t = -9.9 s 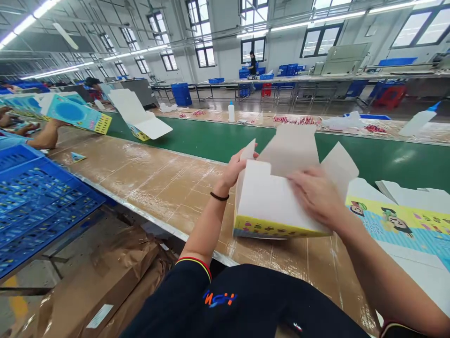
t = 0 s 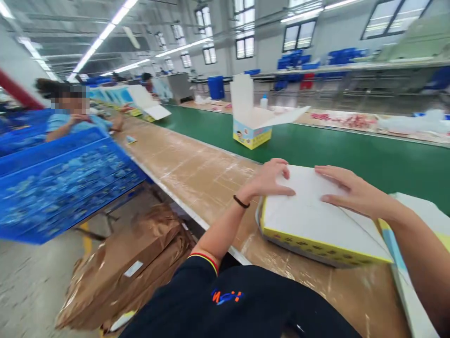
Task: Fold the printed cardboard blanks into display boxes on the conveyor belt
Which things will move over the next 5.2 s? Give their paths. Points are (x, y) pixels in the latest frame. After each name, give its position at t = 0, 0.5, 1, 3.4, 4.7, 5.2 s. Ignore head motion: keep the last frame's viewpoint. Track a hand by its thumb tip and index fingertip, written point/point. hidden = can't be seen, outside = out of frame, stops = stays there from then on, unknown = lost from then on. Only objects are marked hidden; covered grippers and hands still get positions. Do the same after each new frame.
yellow and blue cardboard display box: (320, 216) (317, 215) (287, 213) hidden hidden (277, 131)
yellow and blue cardboard display box: (425, 249) (425, 249) (425, 249) (405, 205) (292, 173) hidden
left hand: (290, 194)/(288, 180) (296, 189)/(293, 172) (259, 184)/(260, 168) (328, 175)/(317, 166) (232, 147)/(250, 111) unknown
right hand: (320, 190)/(315, 173) (336, 171)/(331, 160) (317, 203)/(311, 208) outside (412, 232)/(395, 161) unknown

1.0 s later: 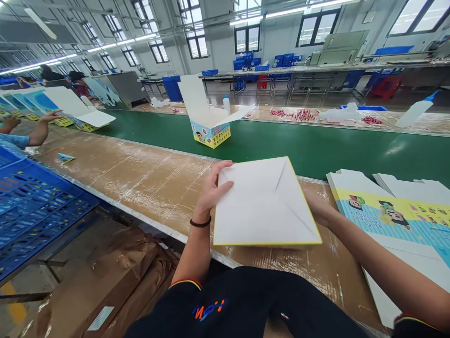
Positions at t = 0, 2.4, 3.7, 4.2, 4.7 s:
yellow and blue cardboard display box: (264, 204) hidden hidden (241, 129) (241, 129)
yellow and blue cardboard display box: (401, 230) (362, 179) (268, 170) hidden hidden
left hand: (234, 183)/(232, 167) (290, 163)/(280, 157) (197, 150)/(211, 112) unknown
right hand: (286, 189)/(282, 194) outside/(446, 162) (348, 197)/(333, 144) unknown

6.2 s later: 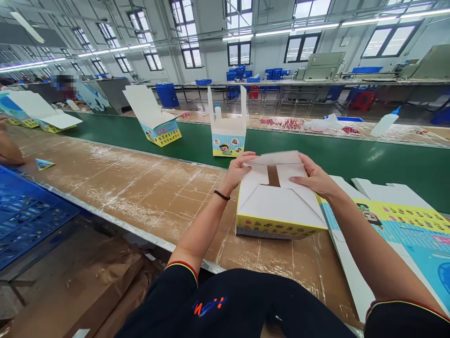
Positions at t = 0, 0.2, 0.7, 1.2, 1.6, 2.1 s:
yellow and blue cardboard display box: (278, 202) (279, 203) (279, 203) (259, 201) (278, 169) (274, 149)
left hand: (251, 170)/(257, 161) (258, 176)/(258, 177) (272, 191)/(268, 165) (243, 175)/(242, 163) (218, 171)/(216, 166) (242, 196)/(243, 189)
right hand: (289, 176)/(289, 158) (290, 172)/(285, 176) (280, 189)/(280, 165) (286, 201)/(277, 207) (289, 152)/(294, 146) (273, 150)/(275, 147)

